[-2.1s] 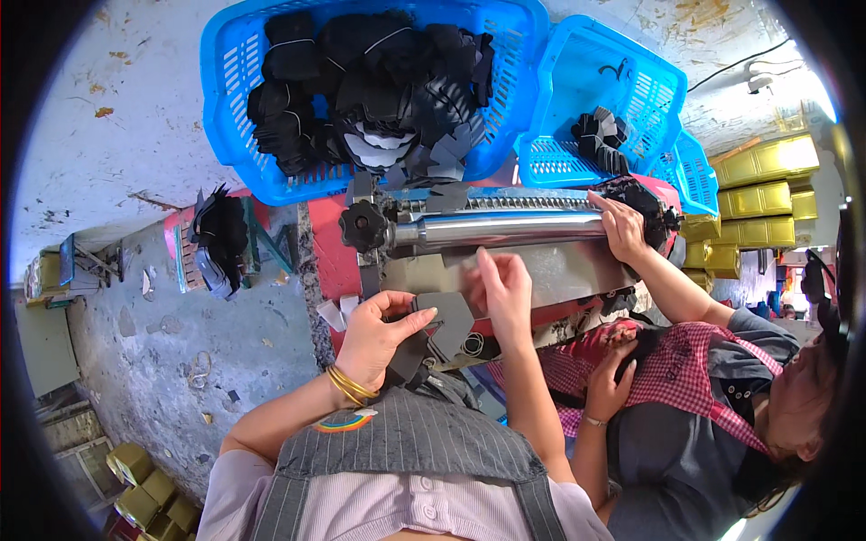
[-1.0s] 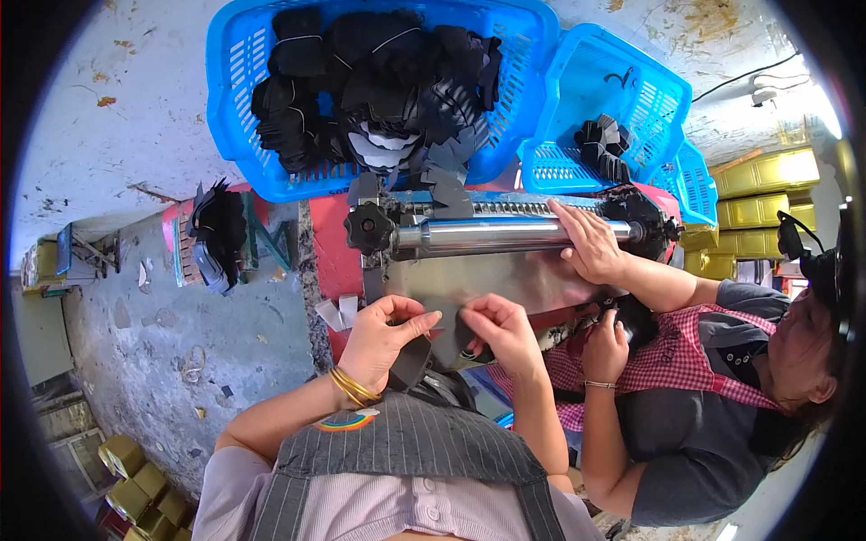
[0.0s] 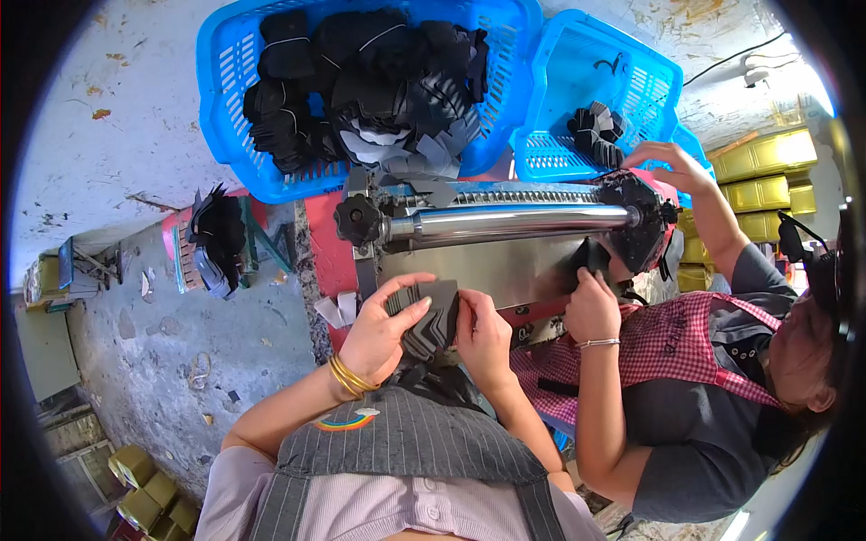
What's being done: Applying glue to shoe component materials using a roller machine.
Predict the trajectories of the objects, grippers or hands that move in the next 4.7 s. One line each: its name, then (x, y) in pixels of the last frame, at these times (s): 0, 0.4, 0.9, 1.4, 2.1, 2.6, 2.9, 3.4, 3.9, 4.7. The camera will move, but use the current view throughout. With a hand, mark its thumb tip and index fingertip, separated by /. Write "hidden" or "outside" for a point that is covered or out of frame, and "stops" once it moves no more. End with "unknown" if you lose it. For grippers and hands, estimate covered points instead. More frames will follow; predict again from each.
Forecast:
stack of dark grey notched pieces: (428, 316) (425, 317) (420, 321) (427, 321) (421, 318) (428, 312) (409, 322) (413, 332) (419, 331) (436, 328)
dark grey notched piece: hidden (465, 287) (457, 294) (459, 284) (441, 193) hidden hidden hidden hidden hidden
dark grey notched piece: hidden hidden hidden hidden hidden hidden (450, 288) (463, 286) (472, 288) hidden
left hand: (426, 303)/(429, 278) (419, 306)/(420, 284) (423, 303)/(419, 287) (423, 302)/(413, 288) (426, 304)/(424, 289) (422, 301)/(431, 280) (408, 301)/(418, 284) (411, 311)/(420, 299) (429, 316)/(421, 298) (427, 313)/(424, 296)
right hand: (460, 304)/(467, 288) (466, 299)/(473, 296) (471, 297)/(476, 295) (471, 285)/(474, 284) (458, 294)/(461, 292) (455, 308)/(460, 300) (469, 299)/(469, 283) (489, 299)/(488, 282) (490, 290)/(489, 280) (483, 261)/(486, 263)

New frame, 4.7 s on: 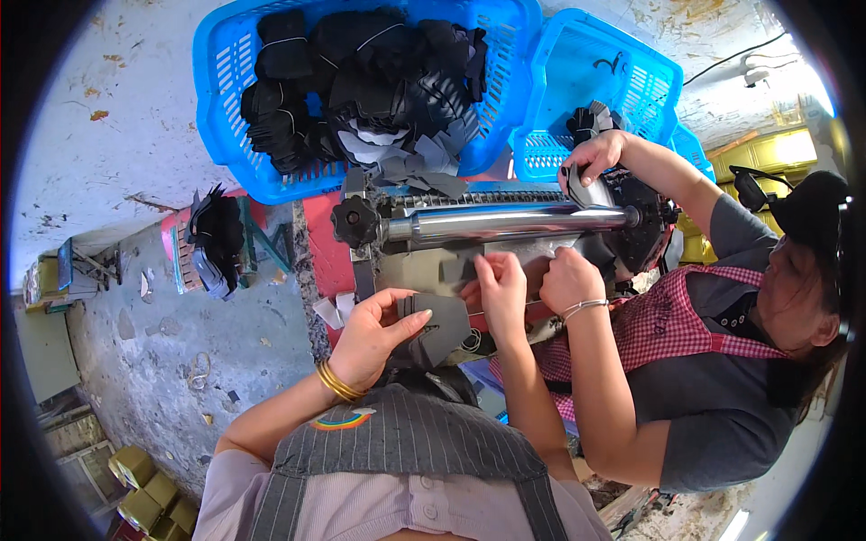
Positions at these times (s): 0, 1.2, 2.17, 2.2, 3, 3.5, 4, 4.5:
stack of dark grey notched pieces: hidden hidden hidden hidden (436, 370) (437, 320) (423, 316) (430, 320)
left hand: (423, 314)/(421, 297) (420, 301)/(415, 300) (394, 344)/(390, 337) (377, 355)/(374, 346) (393, 368)/(405, 348) (437, 312)/(441, 288) (425, 303)/(424, 281) (423, 303)/(424, 288)
right hand: (479, 261)/(482, 263) (473, 279)/(475, 279) (482, 269)/(477, 272) (485, 263)/(481, 269) (441, 372)/(449, 354) (467, 309)/(472, 290) (462, 291)/(464, 285) (479, 266)/(480, 268)

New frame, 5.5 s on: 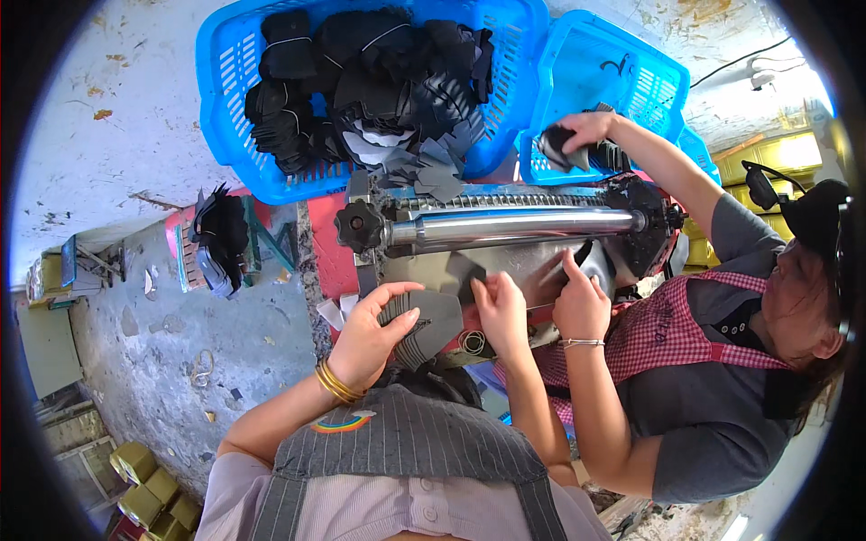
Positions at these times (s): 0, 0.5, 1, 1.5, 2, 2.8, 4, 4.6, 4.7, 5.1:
dark grey notched piece: hidden hidden hidden (461, 271) (446, 177) hidden hidden hidden hidden hidden
dark grey notched piece: hidden hidden hidden hidden hidden hidden hidden (439, 319) (458, 280) (435, 196)
left hand: (419, 312)/(426, 291) (426, 309)/(427, 288) (427, 311)/(423, 289) (425, 313)/(421, 289) (426, 309)/(420, 286) (437, 318)/(425, 296) (422, 310)/(412, 302) (424, 306)/(405, 313) (427, 307)/(407, 316) (418, 309)/(410, 314)
right hand: (475, 280)/(480, 285) (481, 270)/(483, 270) (478, 263)/(481, 261) (479, 276)/(481, 272) (466, 308)/(465, 299) (486, 265)/(484, 269) (478, 267)/(478, 271) (470, 303)/(468, 305) (479, 283)/(478, 289) (472, 310)/(468, 313)

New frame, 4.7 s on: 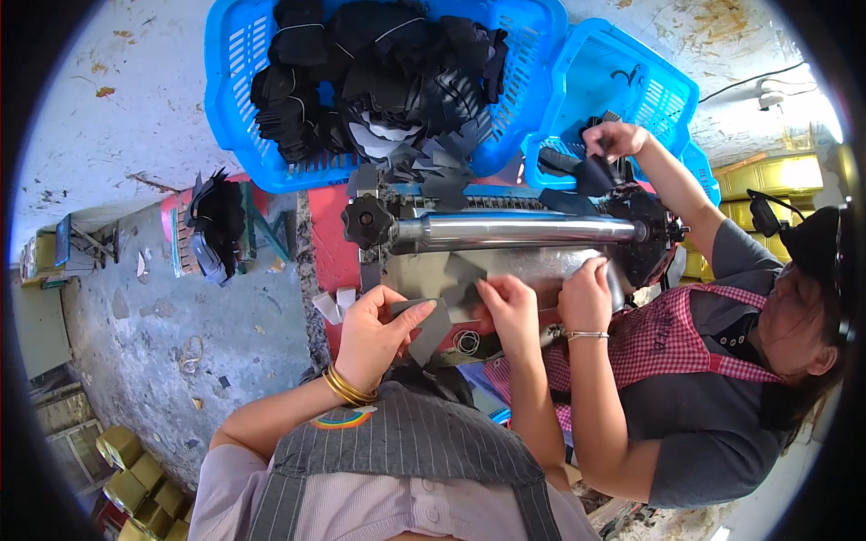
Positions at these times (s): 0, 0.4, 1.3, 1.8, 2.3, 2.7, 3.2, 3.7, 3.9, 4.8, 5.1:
dark grey notched piece: (463, 279) (445, 192) hidden hidden hidden hidden hidden hidden hidden hidden hidden
loose pile of grey glued pieces: (437, 162) (437, 162) (437, 169) (430, 176) (425, 172) (429, 128) (440, 46) stops
small bunch of grey pieces: hidden hidden hidden hidden hidden hidden (389, 183) (389, 183) (390, 191) (428, 13) hidden
left hand: (430, 305)/(409, 313) (421, 307)/(413, 311) (377, 182)/(353, 179) (414, 177)/(410, 178) (412, 166)/(409, 164) (416, 107)/(407, 96) (433, 25)/(412, 0) (357, 143)/(354, 123) (361, 197)/(358, 176) (427, 23)/(410, 6) (272, 223)/(265, 222)
right hand: (482, 284)/(480, 289) (474, 310)/(470, 313) (451, 153)/(460, 179) (432, 159)/(432, 172) (450, 156)/(441, 161) (463, 100)/(469, 109) (468, 21)/(480, 28) (479, 31)/(502, 40) (495, 51)/(512, 61) (486, 37)/(487, 40) (489, 38)/(495, 40)

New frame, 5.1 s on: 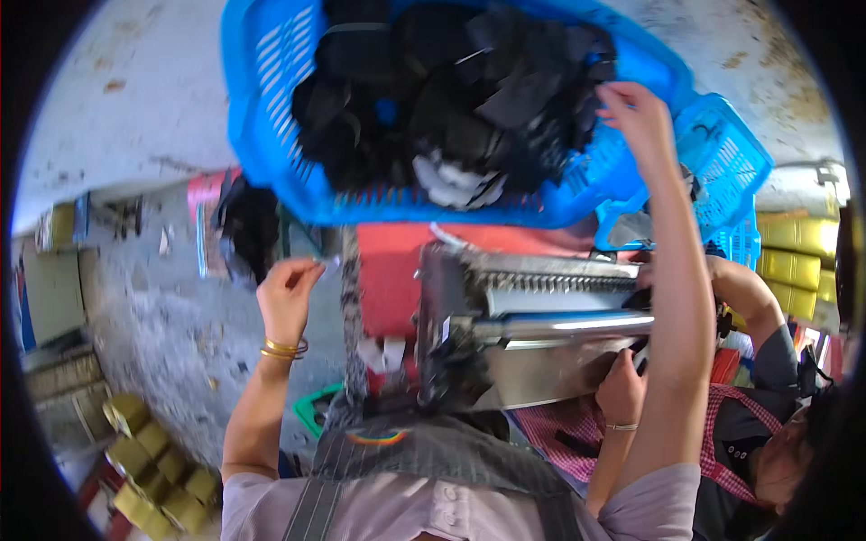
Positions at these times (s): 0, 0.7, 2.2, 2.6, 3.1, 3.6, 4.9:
stack of cream notched pieces: (374, 356) (384, 361) (420, 428) (422, 446) (417, 393) (431, 401) (499, 462)
left hand: (315, 272)/(307, 269) (395, 376)/(391, 353) (388, 412)/(414, 407) (418, 430)/(424, 416) (422, 393)/(414, 367) (397, 418)/(395, 397) (517, 454)/(515, 421)
right hand: (603, 83)/(606, 83) (412, 432)/(425, 412) (452, 449)/(448, 453) (438, 457)/(449, 462) (432, 403)/(449, 381) (433, 400)/(449, 388) (503, 459)/(500, 451)

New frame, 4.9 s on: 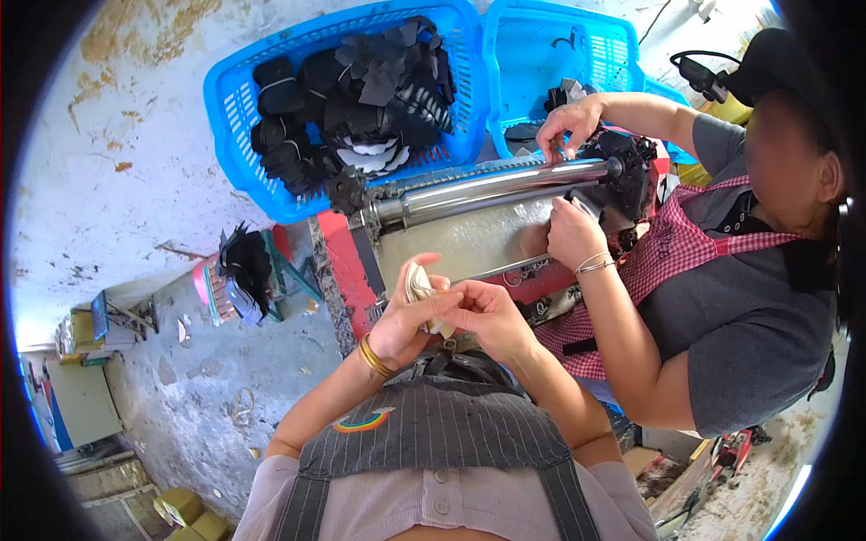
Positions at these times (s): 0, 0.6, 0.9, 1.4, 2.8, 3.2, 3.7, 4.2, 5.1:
stack of cream notched pieces: (424, 295) (388, 299) (347, 331) (371, 326) (399, 264) (399, 268) (392, 262) (417, 265) (418, 288)
tan notched piece: hidden (463, 252) (467, 268) (462, 268) (425, 155) stops
tan notched piece: hidden hidden hidden hidden (457, 244) (467, 218) (431, 136) stops
left hand: (449, 295)/(434, 266) (417, 302)/(400, 294) (373, 316)/(367, 314) (391, 315)/(389, 313) (430, 262)/(420, 249) (426, 257)/(422, 248) (431, 261)/(426, 249) (435, 271)/(427, 244) (430, 299)/(437, 257)
right hand: (443, 311)/(439, 306) (480, 257)/(483, 254) (488, 273)/(489, 269) (480, 271)/(480, 267) (475, 267)/(470, 269) (490, 235)/(489, 234) (469, 265)/(469, 264) (448, 281)/(464, 288) (458, 285)/(477, 287)

